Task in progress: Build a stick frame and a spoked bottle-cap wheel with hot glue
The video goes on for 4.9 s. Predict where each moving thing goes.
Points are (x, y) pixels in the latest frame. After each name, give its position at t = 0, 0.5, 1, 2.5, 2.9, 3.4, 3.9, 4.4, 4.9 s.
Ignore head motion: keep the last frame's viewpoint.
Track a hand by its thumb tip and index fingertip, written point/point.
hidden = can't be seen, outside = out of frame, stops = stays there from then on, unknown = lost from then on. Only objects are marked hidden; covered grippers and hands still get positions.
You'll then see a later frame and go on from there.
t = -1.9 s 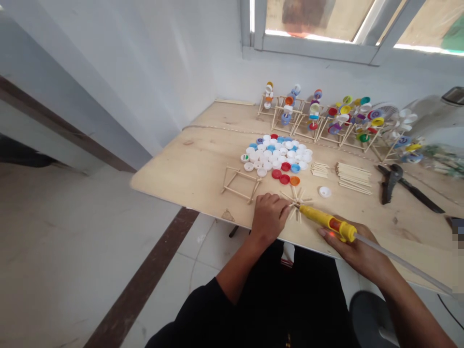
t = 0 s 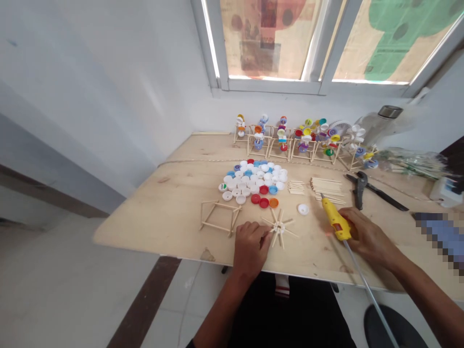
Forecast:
yellow hot glue gun: (336, 219) (340, 214) (341, 214) (364, 200) stops
right hand: (345, 234)/(336, 219) (349, 226)/(343, 213) (348, 224)/(344, 212) (358, 207)/(371, 206) (358, 205)/(371, 204) (357, 203)/(370, 202) (359, 204)/(372, 201) (321, 211)/(319, 204) (299, 211)/(298, 208)

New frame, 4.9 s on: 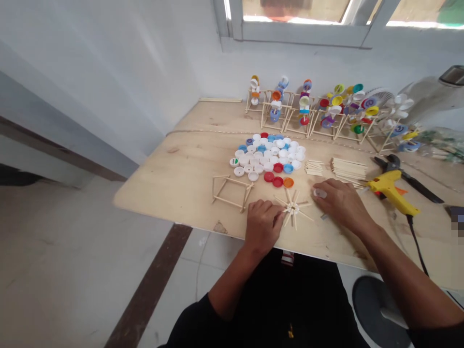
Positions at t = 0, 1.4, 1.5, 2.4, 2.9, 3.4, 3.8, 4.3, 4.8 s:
spoked stick wheel: (292, 208) (291, 210) (291, 210) (289, 224) (290, 225) (291, 224) (288, 225) (288, 224) (287, 221)
white bottle cap with hole: (320, 193) (293, 207) (293, 207) (304, 230) (306, 232) (303, 229) (299, 229) (297, 226) (294, 222)
left hand: (282, 213)/(285, 213) (282, 214)/(285, 213) (282, 214)/(285, 213) (287, 223)/(290, 213) (289, 229)/(289, 216) (289, 228)/(289, 215) stops
right hand: (316, 195)/(314, 190) (290, 210)/(291, 206) (289, 209)/(291, 206) (297, 235)/(293, 219) (299, 237)/(297, 223) (302, 239)/(301, 221) (303, 237)/(297, 223) (302, 234)/(297, 223) (300, 230)/(296, 219)

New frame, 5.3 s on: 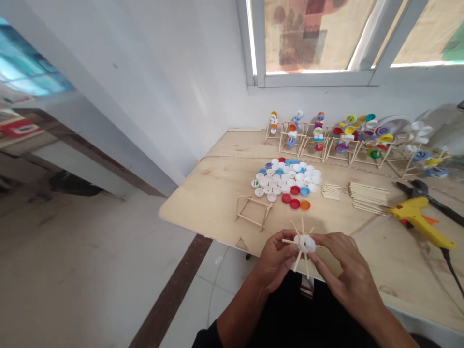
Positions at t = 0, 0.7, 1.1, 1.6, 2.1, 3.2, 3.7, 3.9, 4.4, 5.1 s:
spoked stick wheel: (302, 244) (311, 244) (319, 242) (315, 236) (309, 235) (301, 225) (294, 222) stops
white bottle cap with hole: (307, 245) (317, 243) (324, 242) (320, 236) (314, 236) (305, 227) (296, 223) stops
left hand: (299, 249)/(298, 238) (299, 243)/(298, 230) (279, 221)/(269, 204) (292, 225)/(295, 218) (305, 234)/(306, 228) (299, 227)/(295, 221) (291, 226)/(291, 217) stops
right hand: (313, 256)/(309, 240) (320, 252)/(319, 242) (328, 248)/(327, 240) (324, 243)/(322, 234) (318, 248)/(312, 231) (356, 216)/(348, 212) (336, 199)/(333, 203) (336, 199)/(333, 203) (335, 200)/(333, 203) (368, 205)/(367, 209)

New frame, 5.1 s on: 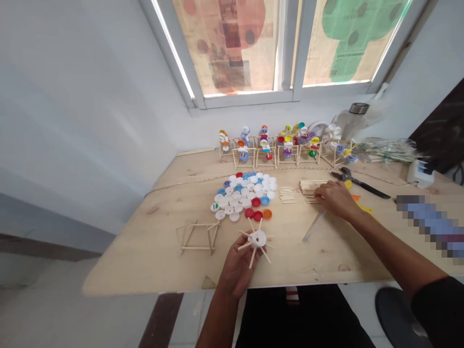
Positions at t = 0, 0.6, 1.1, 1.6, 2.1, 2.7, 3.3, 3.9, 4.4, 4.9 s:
spoked stick wheel: (257, 239) (257, 239) (257, 240) (259, 242) (261, 243) (262, 242) (266, 244) (270, 243) (272, 244) (264, 246)
white bottle cap with hole: (259, 239) (259, 238) (260, 240) (262, 242) (265, 243) (266, 242) (270, 244) (275, 242) (276, 244) (268, 247)
thin wooden stick: hidden hidden (307, 190) (279, 241) (277, 243) (282, 243) (281, 242) (272, 243) (273, 244) (265, 247)
left hand: (252, 244)/(253, 233) (252, 246)/(253, 234) (254, 245)/(255, 234) (256, 246)/(255, 235) (258, 247)/(256, 237) (259, 247)/(257, 237) (262, 250)/(260, 238) (267, 250)/(265, 236) (260, 246)/(261, 242) (251, 247)/(253, 250)
right hand: (317, 196)/(318, 200) (315, 193)/(316, 198) (308, 190)/(309, 193) (279, 241)/(280, 247) (274, 242)/(275, 248) (275, 243)/(274, 238) (281, 247)/(280, 251) (284, 243)/(286, 259) (284, 245)/(285, 262) (278, 248)/(279, 265)

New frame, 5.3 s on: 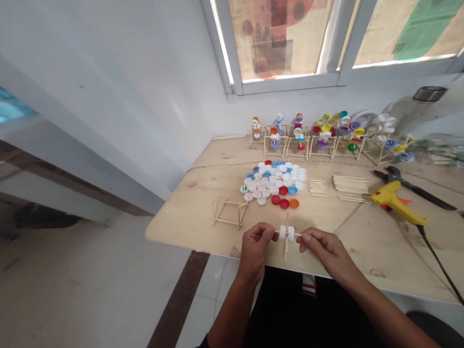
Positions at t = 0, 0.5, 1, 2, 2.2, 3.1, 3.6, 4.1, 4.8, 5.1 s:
spoked stick wheel: (286, 233) (291, 229) (290, 229) (291, 231) (287, 232) (265, 218) (265, 219) (264, 222) (266, 222) (274, 222)
white bottle cap with hole: (291, 234) (295, 230) (294, 228) (295, 232) (292, 232) (267, 217) (267, 218) (266, 221) (268, 220) (277, 222)
thin wooden stick: (289, 234) (295, 230) (295, 229) (301, 231) (304, 230) (328, 203) (332, 204) stops
left hand: (274, 227)/(275, 237) (279, 228)/(280, 229) (281, 229)/(280, 226) (289, 237)/(284, 225) (286, 237)/(282, 225) (259, 221)/(259, 216) (257, 221)/(260, 216) (258, 222)/(262, 216) (260, 221)/(263, 218) (269, 222)/(271, 220)
right hand: (303, 235)/(302, 252) (305, 233)/(306, 245) (306, 232)/(303, 237) (306, 231)/(307, 244) (312, 230)/(313, 243) (323, 203)/(321, 202) (294, 204)/(294, 202) (300, 209)/(296, 206) (296, 214)/(291, 206) (285, 229)/(279, 215)

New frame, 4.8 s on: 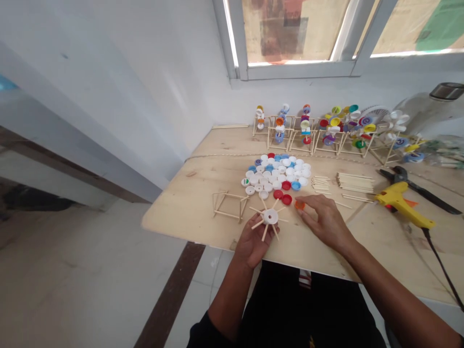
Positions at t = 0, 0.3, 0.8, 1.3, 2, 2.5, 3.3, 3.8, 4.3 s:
spoked stick wheel: (269, 217) (278, 219) (292, 216) (296, 216) (306, 210) (298, 212) (271, 221) (253, 218) (254, 217)
white bottle cap with hole: (271, 217) (281, 219) (297, 215) (301, 215) (310, 211) (303, 213) (276, 220) (256, 218) (256, 216)
left hand: (263, 216)/(266, 214) (273, 218)/(274, 216) (279, 216)/(285, 215) (297, 226)/(293, 227) (235, 253)/(231, 262) (236, 269)/(234, 278) (270, 224)/(269, 217) (249, 220)/(253, 214) (249, 220)/(251, 214)
right hand: (300, 211)/(294, 202) (290, 227)/(284, 212) (296, 221)/(294, 214) (300, 219)/(297, 213) (310, 211)/(306, 209) (301, 217)/(298, 210) (284, 219)/(278, 206) (256, 190)/(258, 188) (256, 190)/(257, 189)

